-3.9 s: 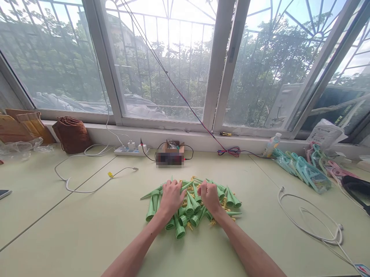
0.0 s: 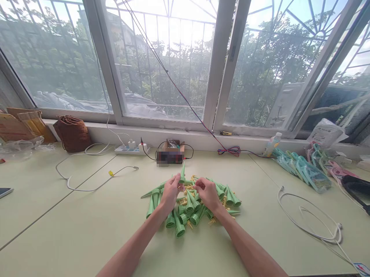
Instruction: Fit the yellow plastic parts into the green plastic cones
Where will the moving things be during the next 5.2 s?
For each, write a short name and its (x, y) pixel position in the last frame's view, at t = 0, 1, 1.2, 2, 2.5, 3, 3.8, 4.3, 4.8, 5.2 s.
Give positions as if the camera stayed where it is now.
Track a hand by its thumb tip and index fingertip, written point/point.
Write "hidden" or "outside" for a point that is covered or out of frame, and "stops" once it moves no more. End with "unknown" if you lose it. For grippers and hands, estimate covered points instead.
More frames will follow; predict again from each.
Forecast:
green plastic cone: (183, 174) (177, 174) (177, 174) (177, 175) (176, 175) (176, 174) (190, 180) stops
small yellow plastic part: hidden hidden hidden (185, 188) (181, 185) (183, 183) (197, 180) (195, 184) (193, 186) (192, 187)
left hand: (181, 173)/(186, 177) (177, 172)/(179, 173) (176, 172)/(179, 174) (177, 173)/(179, 176) (175, 172)/(178, 175) (177, 174)/(178, 175) (191, 180)/(194, 180) stops
right hand: (195, 185)/(194, 187) (188, 188)/(184, 187) (187, 190)/(180, 188) (187, 191)/(183, 191) (185, 192)/(182, 193) (186, 187)/(184, 187) (200, 182)/(199, 183) (198, 185)/(197, 184) (195, 187)/(195, 187) (194, 188)/(194, 188)

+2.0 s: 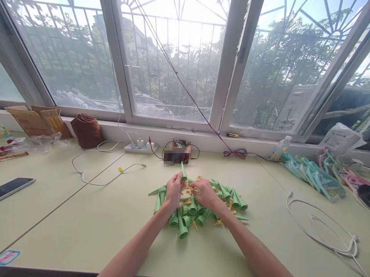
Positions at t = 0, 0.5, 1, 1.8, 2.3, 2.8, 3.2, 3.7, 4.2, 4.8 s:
green plastic cone: (184, 174) (183, 174) (183, 173) (196, 180) (197, 182) (196, 182) (196, 182) (196, 182) (197, 180) (198, 180)
small yellow plastic part: (190, 187) (186, 184) (188, 183) (204, 180) (201, 184) stops
left hand: (184, 172)/(186, 175) (182, 171)/(185, 174) (184, 172)/(185, 174) (197, 180)/(200, 180) (197, 179)/(201, 180) (198, 181)/(201, 180) (197, 180)/(201, 179) (197, 180)/(200, 179) (198, 182)/(199, 179) (199, 184)/(200, 182)
right hand: (192, 190)/(189, 190) (191, 191)/(188, 192) (192, 187)/(189, 186) (206, 182)/(205, 182) (204, 184)/(203, 184) (202, 186)/(201, 186) (201, 188)/(200, 188) (201, 189)/(200, 189) (200, 189)/(199, 189) (202, 185)/(200, 185)

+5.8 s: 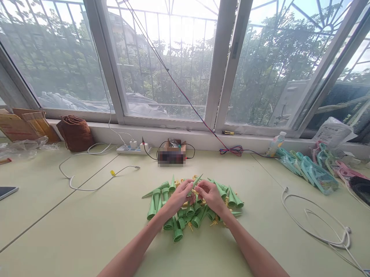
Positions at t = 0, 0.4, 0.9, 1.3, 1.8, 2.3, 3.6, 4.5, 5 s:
left hand: (195, 183)/(199, 184) (196, 183)/(198, 181) (197, 184)/(202, 181) (197, 184)/(202, 184) (195, 183)/(199, 183) (194, 182)/(199, 181) (197, 187)/(196, 181) (193, 180)/(198, 188) (192, 181)/(196, 191)

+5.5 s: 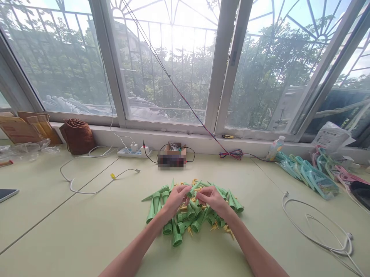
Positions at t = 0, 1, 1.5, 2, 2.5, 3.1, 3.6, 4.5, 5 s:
left hand: (193, 186)/(193, 196) (194, 185)/(195, 183) (196, 188)/(196, 182) (197, 190)/(199, 186) (196, 191)/(198, 195) (194, 186)/(199, 185) (196, 189)/(199, 191) (195, 188)/(196, 187) (195, 188)/(195, 186)
right hand: (196, 193)/(196, 201) (199, 186)/(198, 193) (201, 185)/(202, 193) (200, 188)/(203, 196) (197, 191)/(200, 199) (197, 189)/(200, 197) (200, 187)/(203, 196) (200, 186)/(201, 192) (200, 187)/(201, 192)

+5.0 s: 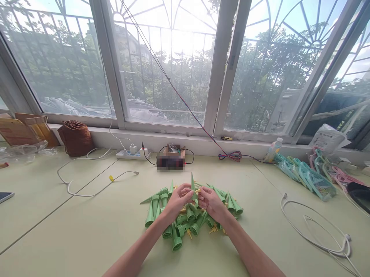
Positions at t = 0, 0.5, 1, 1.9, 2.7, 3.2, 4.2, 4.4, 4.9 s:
green plastic cone: (193, 185) (193, 186) (194, 190) (194, 186) (195, 186) (194, 186) (199, 191) stops
left hand: (195, 190)/(194, 188) (195, 191)/(195, 191) (195, 193)/(196, 198) (195, 192)/(195, 192) (194, 193)/(196, 188) (194, 192)/(196, 187) (195, 194)/(200, 189) stops

